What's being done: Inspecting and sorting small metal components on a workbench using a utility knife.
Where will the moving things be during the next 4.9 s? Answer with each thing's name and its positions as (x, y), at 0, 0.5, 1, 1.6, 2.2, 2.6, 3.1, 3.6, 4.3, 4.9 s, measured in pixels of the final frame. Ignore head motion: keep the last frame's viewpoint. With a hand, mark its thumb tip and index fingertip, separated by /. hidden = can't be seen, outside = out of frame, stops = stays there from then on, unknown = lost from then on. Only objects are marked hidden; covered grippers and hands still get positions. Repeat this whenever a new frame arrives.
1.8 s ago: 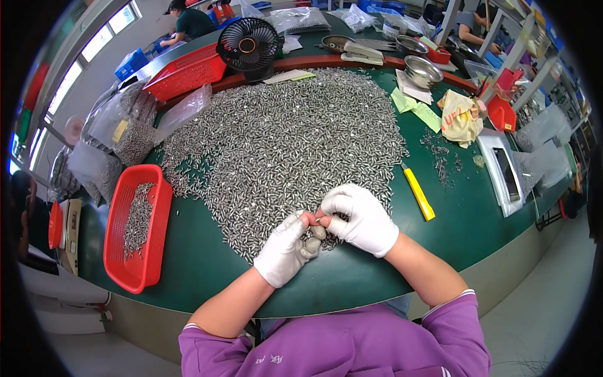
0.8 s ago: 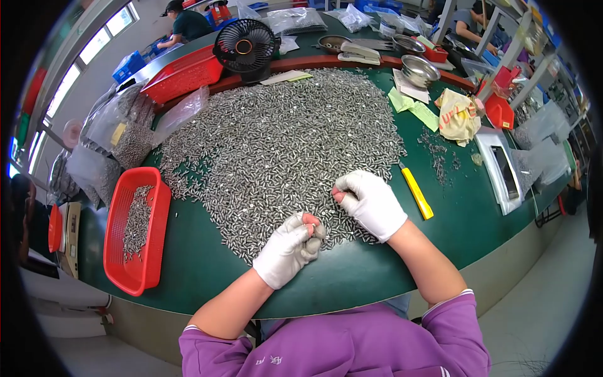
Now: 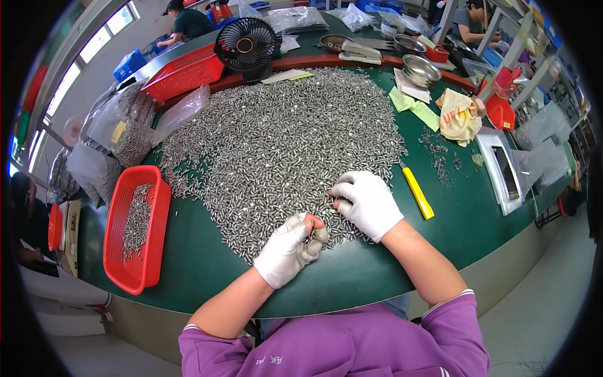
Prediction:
right hand: (336, 201)/(335, 192) (334, 202)/(335, 197) (335, 201)/(332, 194) (334, 199)/(336, 193) (329, 207)/(324, 195) (343, 194)/(346, 190) (342, 197)/(344, 193) (324, 224)/(324, 217) (323, 220)/(319, 214) (325, 218)/(321, 213)

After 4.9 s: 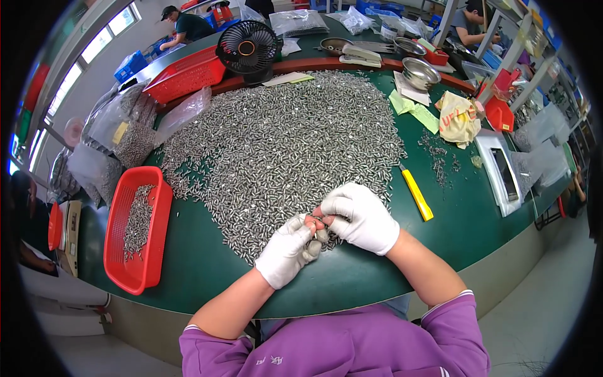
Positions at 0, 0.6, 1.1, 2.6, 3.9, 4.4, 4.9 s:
yellow utility knife: (416, 194) (416, 194) (416, 194) (383, 300) (362, 299) (326, 286) (452, 202)
left hand: (312, 222)/(320, 225) (305, 216)/(310, 219) (124, 186)/(127, 184) (333, 272)/(333, 268) (326, 281)/(323, 280) (253, 255)/(247, 257) (267, 241)/(263, 235)
right hand: (326, 220)/(322, 214) (330, 206)/(326, 201) (329, 200)/(327, 197) (380, 309)/(381, 282) (367, 312)/(355, 288) (314, 293)/(301, 288) (431, 206)/(432, 201)

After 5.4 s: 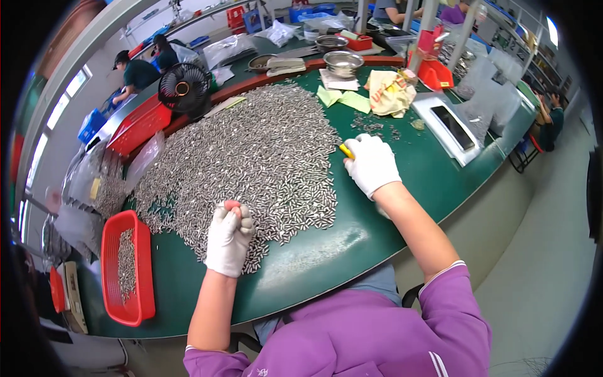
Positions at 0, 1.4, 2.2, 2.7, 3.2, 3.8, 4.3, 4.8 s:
left hand: (236, 210)/(234, 205) (266, 229)/(274, 233) (260, 229)/(266, 229) (258, 228)/(263, 224) (269, 229)/(276, 229) (260, 224)/(269, 226) (261, 227)/(267, 226) (266, 227)/(271, 227)
right hand: (346, 160)/(348, 150) (276, 233)/(275, 222) (285, 200)/(286, 195) (285, 207)/(286, 202) (275, 230)/(269, 224) (283, 213)/(280, 207) (277, 212)/(277, 207) (274, 224)/(270, 216)

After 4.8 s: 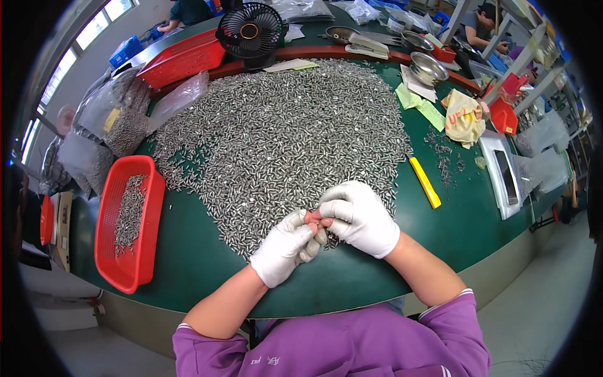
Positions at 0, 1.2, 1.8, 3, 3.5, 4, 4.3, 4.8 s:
left hand: (315, 224)/(320, 225) (306, 220)/(310, 220) (301, 217)/(305, 218) (309, 217)/(319, 225) (316, 222)/(321, 229) (313, 224)/(315, 229) (312, 221)/(316, 228) (320, 237)/(318, 232)
right hand: (324, 223)/(323, 213) (333, 203)/(336, 200) (323, 208)/(323, 200) (340, 201)/(340, 192) (322, 227)/(325, 218) (324, 221)/(327, 217) (328, 211)/(333, 206) (397, 142)/(400, 142)

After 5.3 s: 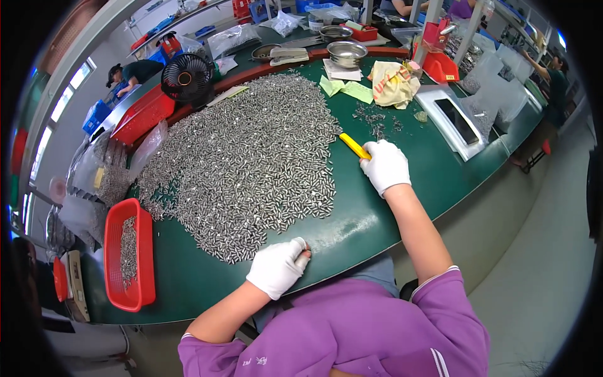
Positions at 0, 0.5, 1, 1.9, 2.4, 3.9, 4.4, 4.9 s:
yellow utility knife: (361, 151) (370, 232) (351, 267) (338, 267) (376, 205) (354, 164) stops
left hand: (308, 253)/(302, 250) (303, 258)/(301, 251) (307, 254)/(305, 250) (307, 258)/(302, 257) (287, 243)/(285, 243) (272, 217)/(276, 214) (261, 211)/(273, 216) (260, 211)/(266, 210)
right hand: (363, 160)/(367, 152) (377, 242)/(371, 227) (356, 279)/(345, 252) (349, 283)/(333, 258) (386, 228)/(373, 196) (275, 220)/(266, 213) (291, 192)/(290, 186) (288, 188)/(288, 184)

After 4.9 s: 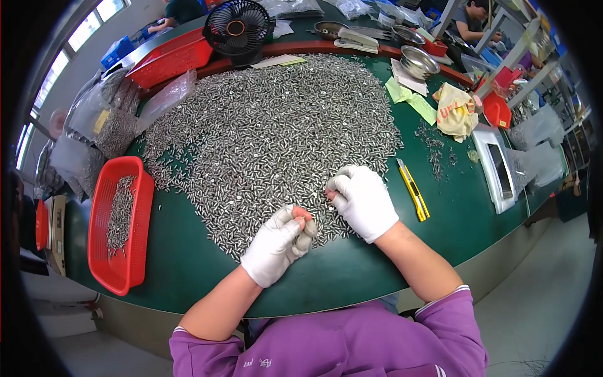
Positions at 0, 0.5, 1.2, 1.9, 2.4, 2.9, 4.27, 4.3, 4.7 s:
right hand: (331, 194)/(333, 189) (326, 196)/(328, 191) (331, 193)/(333, 185) (329, 192)/(330, 186) (315, 223)/(320, 213) (323, 198)/(325, 192) (317, 207)/(317, 201) (314, 211)/(314, 206) (321, 203)/(319, 191)

